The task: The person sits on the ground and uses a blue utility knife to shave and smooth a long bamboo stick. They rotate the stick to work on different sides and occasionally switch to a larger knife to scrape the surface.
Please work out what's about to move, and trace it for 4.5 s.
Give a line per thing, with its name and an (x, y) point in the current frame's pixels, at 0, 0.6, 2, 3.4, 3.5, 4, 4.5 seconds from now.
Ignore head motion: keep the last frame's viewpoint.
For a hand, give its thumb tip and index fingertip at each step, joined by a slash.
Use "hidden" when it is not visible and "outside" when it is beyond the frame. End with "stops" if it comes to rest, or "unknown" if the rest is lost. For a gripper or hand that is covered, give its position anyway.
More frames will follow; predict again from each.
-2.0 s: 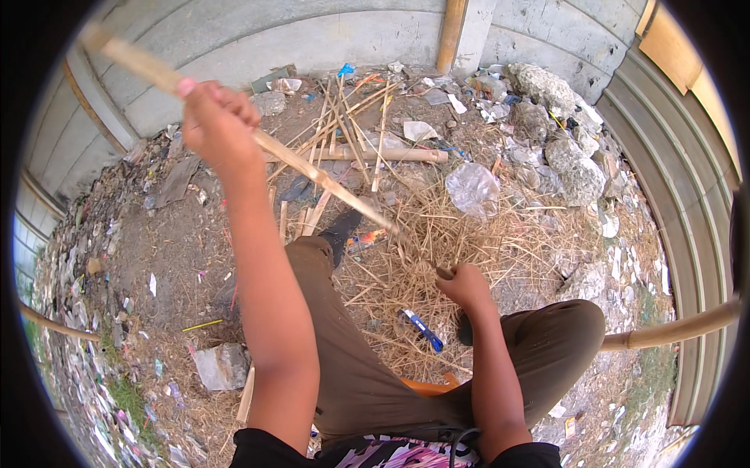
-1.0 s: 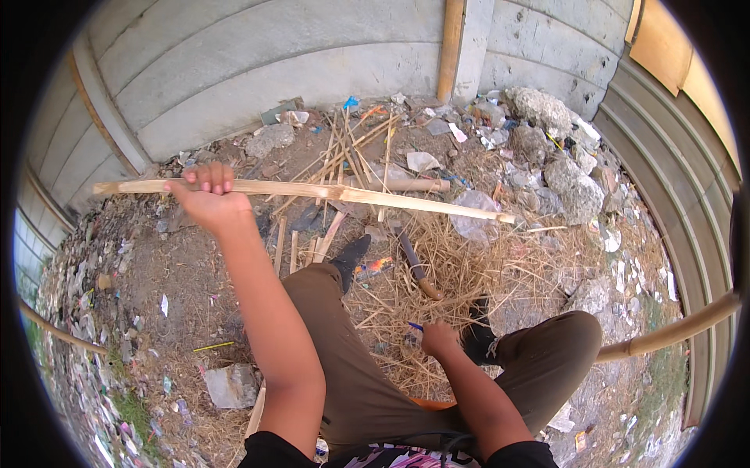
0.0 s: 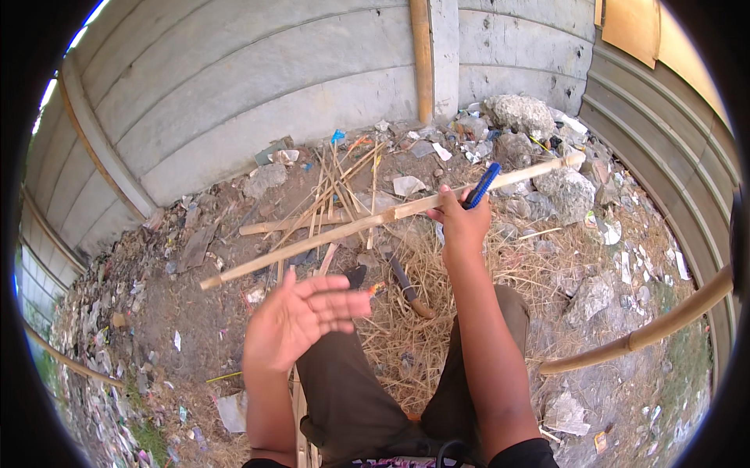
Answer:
long bamboo stick: (390, 214) (401, 253) (418, 276) (448, 314) (448, 316) (446, 332) (427, 286)
blue utility knife: (480, 188) (464, 189) (439, 268) (529, 179) (533, 178) (549, 184) (505, 196)
left hand: (280, 267)/(338, 278) (394, 257)/(407, 265) (409, 288)/(417, 317) (443, 323)/(440, 349) (442, 326)/(438, 352) (434, 350)/(428, 374) (417, 296)/(418, 329)
right hand: (445, 187)/(461, 198) (433, 187)/(441, 196) (439, 252)/(447, 256) (520, 190)/(522, 193) (524, 191)/(526, 194) (539, 201)/(543, 202) (492, 200)/(498, 211)

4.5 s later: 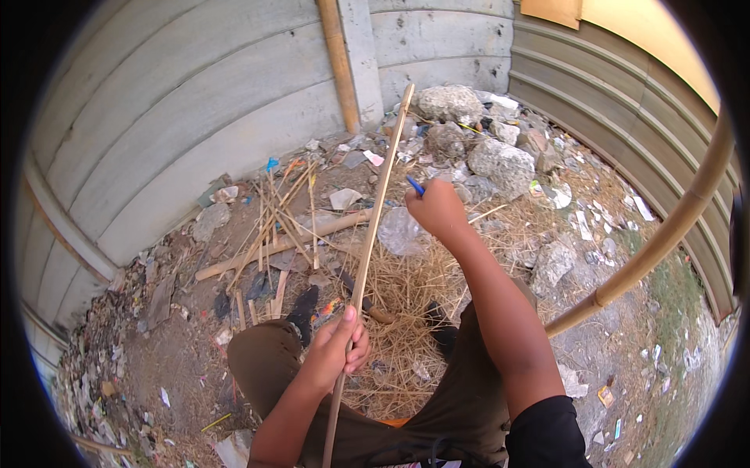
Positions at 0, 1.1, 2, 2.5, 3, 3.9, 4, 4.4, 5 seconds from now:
long bamboo stick: (357, 295) (334, 278) (356, 284) (396, 326) (388, 320) (330, 277) (333, 278) (346, 283) (407, 325)
blue utility knife: (418, 188) (355, 266) (383, 211) (462, 160) (456, 167) (351, 262) (354, 258) (366, 239) (479, 158)
left hand: (349, 307)/(359, 339) (315, 282)/(344, 301) (346, 292)/(366, 317) (388, 339)/(394, 361) (382, 340)/(385, 359) (329, 289)/(341, 306) (333, 291)/(344, 309) (343, 295)/(355, 316) (404, 356)/(395, 367)
right hand: (415, 195)/(424, 204) (359, 238)/(366, 252) (402, 195)/(403, 206) (466, 171)/(467, 176) (444, 181)/(454, 190) (350, 255)/(360, 254) (356, 249)/(363, 248) (373, 225)/(380, 227) (477, 170)/(481, 172)

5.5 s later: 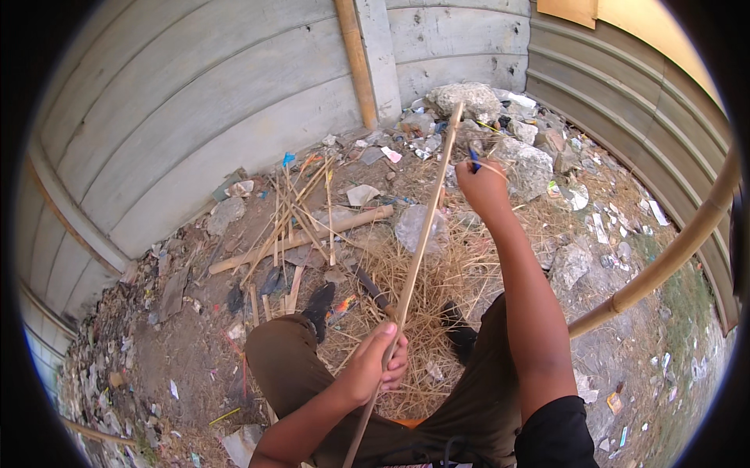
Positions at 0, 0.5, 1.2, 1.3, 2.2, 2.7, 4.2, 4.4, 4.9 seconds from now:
long bamboo stick: (402, 311) (343, 267) (350, 269) (350, 270) (405, 314) (372, 330) (351, 274) (347, 268) (321, 264)
blue utility knife: (475, 161) (365, 267) (368, 251) (368, 250) (467, 158) (460, 164) (469, 177) (426, 192) (364, 253)
left hand: (388, 323)/(403, 341) (334, 280)/(348, 297) (340, 280)/(359, 302) (343, 282)/(361, 304) (398, 331)/(404, 345) (358, 364)/(366, 381) (348, 287)/(353, 314) (337, 281)/(346, 311) (311, 275)/(321, 293)
right hand: (458, 169)/(466, 180) (356, 264)/(369, 267) (366, 237)/(378, 246) (371, 228)/(383, 238) (468, 165)/(468, 171) (439, 173)/(460, 183) (460, 178)/(465, 191) (429, 199)/(440, 203) (359, 262)/(366, 248)

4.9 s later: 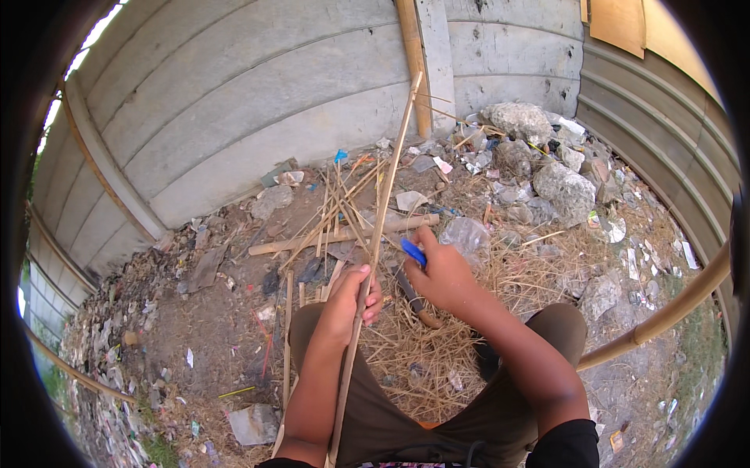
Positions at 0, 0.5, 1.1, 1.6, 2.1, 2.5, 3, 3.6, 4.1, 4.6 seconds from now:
long bamboo stick: (374, 257) (376, 257) (374, 257) (372, 259) (378, 259) (396, 269) (409, 279) (429, 302) (405, 280) (403, 280)
blue utility knife: (415, 253) (414, 254) (415, 254) (411, 257) (393, 268) (428, 230) (447, 208) (471, 199) (493, 192) (494, 199)
left hand: (363, 265)/(370, 285) (365, 266)/(372, 285) (364, 267)/(370, 285) (364, 267)/(370, 285) (368, 268)/(378, 287) (388, 280)/(395, 303) (402, 289)/(410, 313) (418, 314)/(419, 339) (397, 292)/(403, 313) (396, 293)/(401, 315)
right hand: (410, 261)/(418, 248) (403, 265)/(410, 255) (402, 259)/(417, 262) (395, 267)/(410, 266) (386, 278)/(407, 266) (421, 239)/(444, 233) (439, 213)/(461, 212) (515, 165)/(508, 190) (478, 207)/(468, 204) (477, 203)/(475, 204)

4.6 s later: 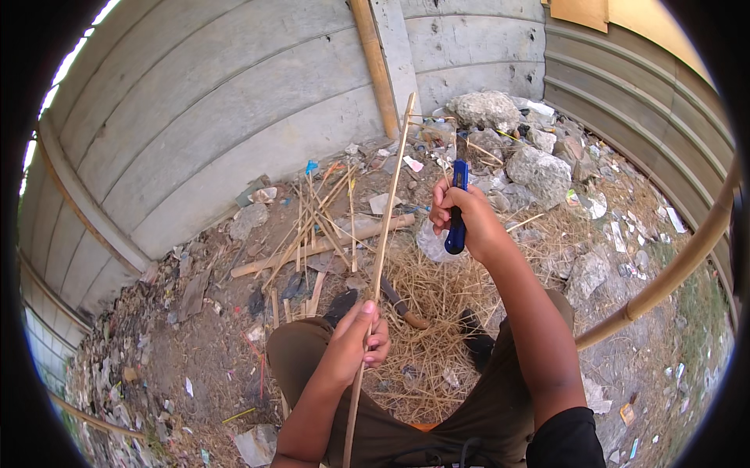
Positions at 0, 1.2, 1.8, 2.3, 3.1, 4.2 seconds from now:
long bamboo stick: (375, 288) (402, 308) (428, 339) (386, 299) (349, 274) (402, 300)
blue utility knife: (459, 193) (435, 209) (502, 161) (458, 198) (379, 263) (433, 202)
left hand: (369, 302)/(377, 323) (395, 321)/(402, 348) (425, 362)/(424, 379) (383, 313)/(390, 336) (360, 285)/(362, 299) (401, 316)/(401, 335)
right hand: (442, 200)/(440, 201) (448, 206)/(452, 208) (515, 167)/(513, 172) (443, 203)/(447, 209) (377, 259)/(389, 263) (439, 184)/(446, 207)

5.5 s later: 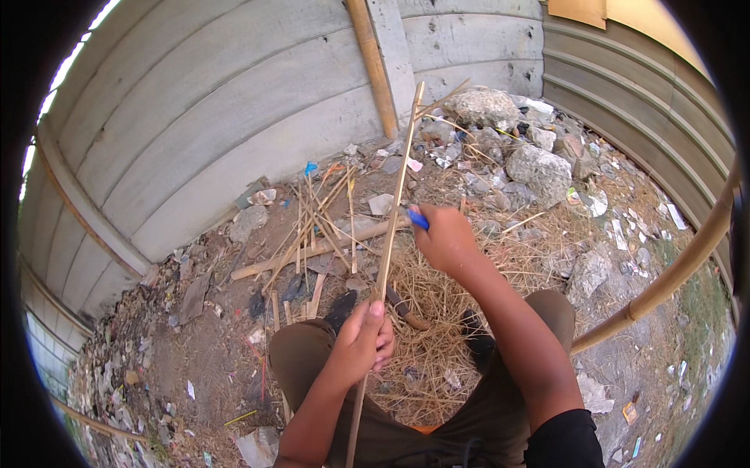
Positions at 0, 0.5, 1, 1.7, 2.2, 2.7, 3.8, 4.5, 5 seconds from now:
long bamboo stick: (381, 288) (370, 276) (382, 282) (410, 312) (423, 328) (430, 325) (382, 282) (431, 318) (384, 288)
blue utility knife: (418, 220) (390, 257) (401, 237) (448, 185) (465, 177) (482, 186) (404, 267) (480, 177) (443, 218)
left hand: (377, 303)/(383, 325) (357, 284)/(375, 315) (370, 290)/(387, 321) (402, 326)/(406, 354) (420, 348)/(419, 367) (429, 345)/(425, 356) (388, 295)/(385, 311) (434, 341)/(428, 354) (395, 302)/(386, 314)
right hand: (412, 214)/(426, 225) (392, 232)/(407, 251) (410, 210)/(420, 230) (468, 173)/(469, 194) (471, 165)/(476, 183) (470, 198)/(481, 206) (398, 254)/(409, 265) (484, 190)/(487, 195) (427, 211)/(434, 226)

